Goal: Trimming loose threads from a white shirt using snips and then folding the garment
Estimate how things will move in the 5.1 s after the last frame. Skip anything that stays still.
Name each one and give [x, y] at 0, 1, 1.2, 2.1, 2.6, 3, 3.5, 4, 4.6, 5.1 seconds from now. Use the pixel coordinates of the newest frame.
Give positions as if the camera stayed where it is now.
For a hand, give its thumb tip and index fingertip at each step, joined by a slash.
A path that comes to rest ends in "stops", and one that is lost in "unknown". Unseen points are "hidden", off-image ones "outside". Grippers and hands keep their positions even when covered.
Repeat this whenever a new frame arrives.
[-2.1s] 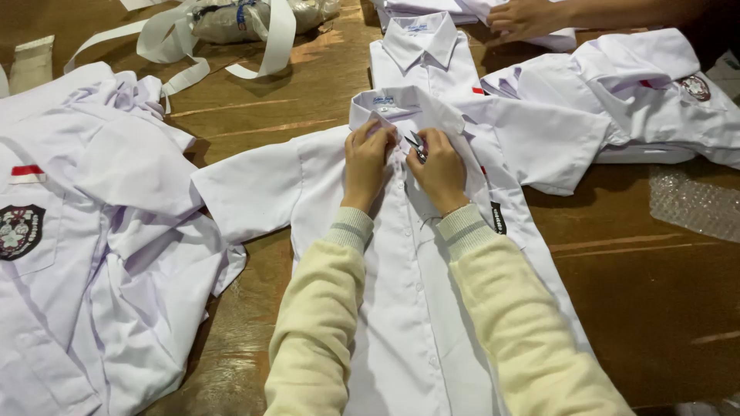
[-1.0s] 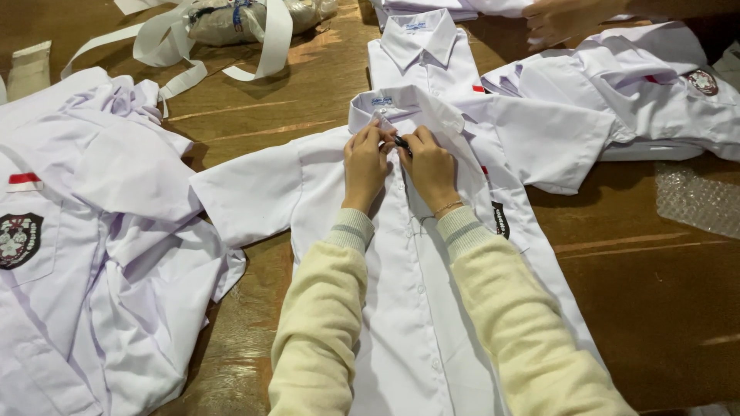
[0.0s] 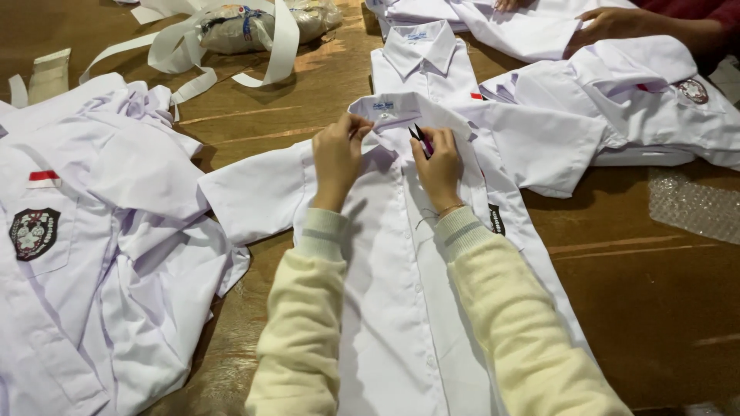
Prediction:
purple and black thread snips: [422, 141] [417, 141] [419, 141] [422, 137] [428, 174] [422, 187] stops
left hand: [370, 128]/[363, 128] outside [276, 363]/[291, 341] [402, 198]/[400, 195] [400, 187]/[397, 183] [394, 177]/[392, 177] stops
right hand: [412, 140]/[422, 132] [405, 140]/[415, 132] [409, 138]/[417, 132] [415, 136]/[420, 132] [419, 176]/[422, 165] [414, 192]/[412, 179] [409, 197]/[410, 183] [411, 196]/[411, 187] [413, 189]/[415, 179] [411, 195]/[411, 183]

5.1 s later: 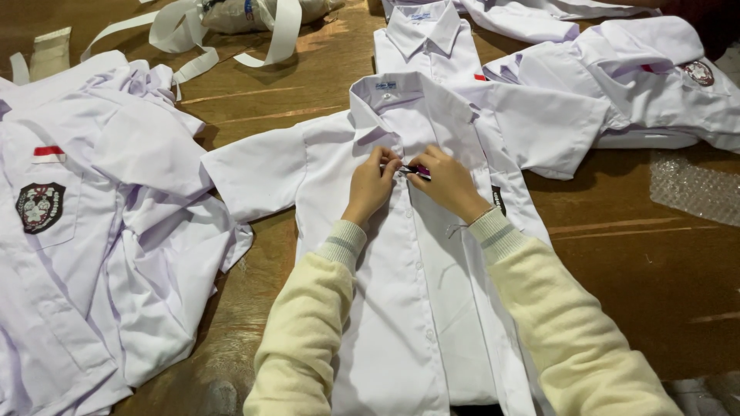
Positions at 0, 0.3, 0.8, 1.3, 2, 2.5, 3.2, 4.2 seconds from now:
purple and black thread snips: [416, 171] [414, 171] [414, 171] [421, 165] [429, 154] stops
right hand: [410, 178]/[410, 166] [410, 178]/[411, 168] [411, 178]/[412, 170] [412, 169]/[416, 160] [416, 155]/[421, 147] stops

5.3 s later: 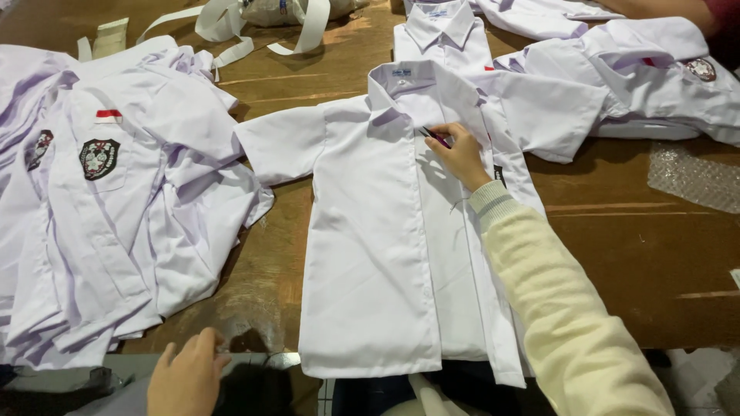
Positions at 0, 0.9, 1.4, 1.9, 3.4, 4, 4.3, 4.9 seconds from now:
purple and black thread snips: [437, 138] [438, 139] [440, 162] [438, 186] [434, 188] [440, 175] [442, 172] [435, 173]
left hand: [228, 365]/[218, 356] [409, 186]/[407, 179] [411, 178]/[410, 175] [415, 184]/[412, 179] [415, 179]/[412, 177] [409, 188]/[406, 185] [305, 357]/[304, 351] [244, 368]/[243, 363]
right hand: [427, 139]/[430, 131] [428, 144]/[432, 134] [430, 163]/[433, 156] [433, 194]/[432, 184] [431, 192]/[430, 187] [438, 180]/[438, 172] stops

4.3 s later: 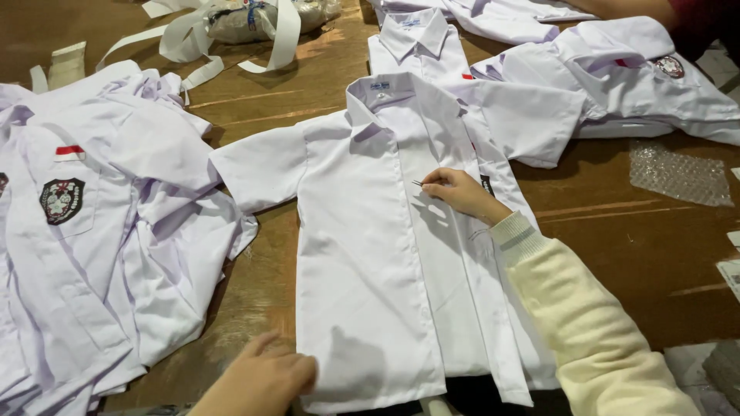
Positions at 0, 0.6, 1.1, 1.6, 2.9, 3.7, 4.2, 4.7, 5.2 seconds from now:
purple and black thread snips: [427, 184] [420, 184] [423, 184] [436, 209] [431, 246] stops
left hand: [301, 391]/[299, 385] [237, 405]/[236, 398] [363, 278]/[377, 269] [416, 260]/[403, 254] [409, 245]/[404, 243] stops
right hand: [426, 188]/[423, 188] [421, 190]/[420, 182] [423, 188]/[420, 184] [428, 209]/[428, 201] [429, 253]/[427, 242] [424, 254]/[423, 246] [424, 250]/[421, 245] [426, 256]/[425, 245] [427, 256]/[426, 246]

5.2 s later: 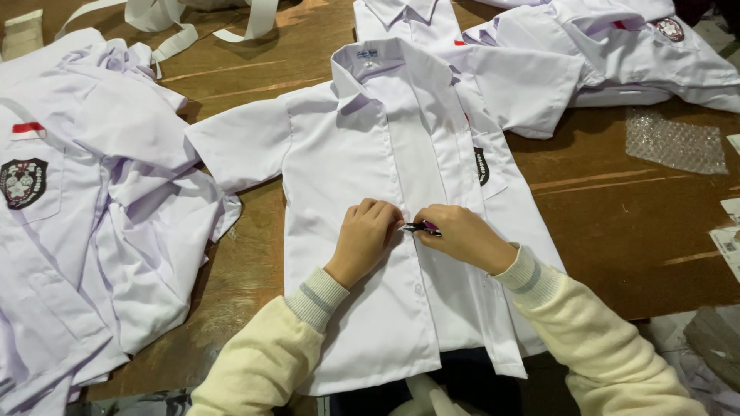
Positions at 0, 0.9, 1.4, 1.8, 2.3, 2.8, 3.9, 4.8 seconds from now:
purple and black thread snips: [422, 228] [424, 228] [442, 200] [444, 198] [444, 200] [441, 202] [425, 194] [443, 264]
left hand: [404, 221]/[396, 222] [404, 221]/[396, 223] [379, 216]/[374, 217] outside [235, 412]/outside [354, 287]/[366, 265] [321, 139]/[318, 115] [423, 258]/[413, 234]
right hand: [421, 236]/[420, 226] [421, 233]/[418, 228] [433, 204]/[436, 195] [437, 205]/[439, 199] [435, 205]/[437, 198] [426, 210]/[431, 200] [411, 213]/[419, 195] [437, 273]/[439, 260]

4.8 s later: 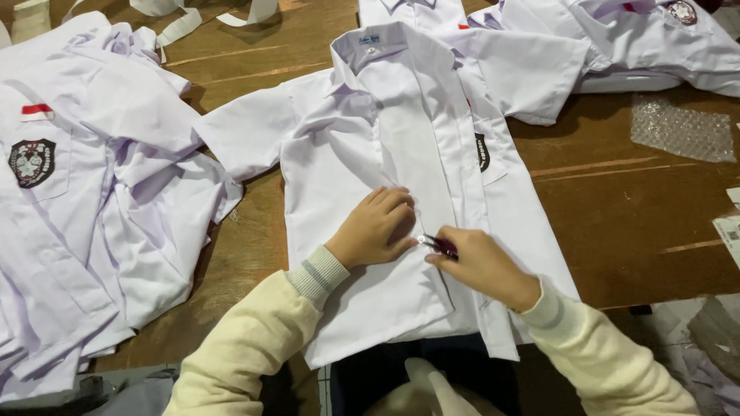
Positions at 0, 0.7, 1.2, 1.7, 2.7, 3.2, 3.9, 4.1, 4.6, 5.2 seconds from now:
purple and black thread snips: [441, 246] [435, 274] [472, 238] [459, 193] [454, 228] [452, 229] [447, 235] stops
left hand: [421, 241]/[412, 217] [416, 252]/[421, 195] [421, 250]/[425, 222] [426, 246]/[419, 240] [423, 245]/[419, 238] [420, 241]/[417, 239] [420, 235]/[415, 231] stops
right hand: [434, 256]/[437, 243] [434, 284]/[437, 272] [451, 248]/[459, 221] [447, 203]/[445, 180] [447, 243]/[445, 220] [445, 243]/[442, 222] [438, 247]/[438, 233] stops

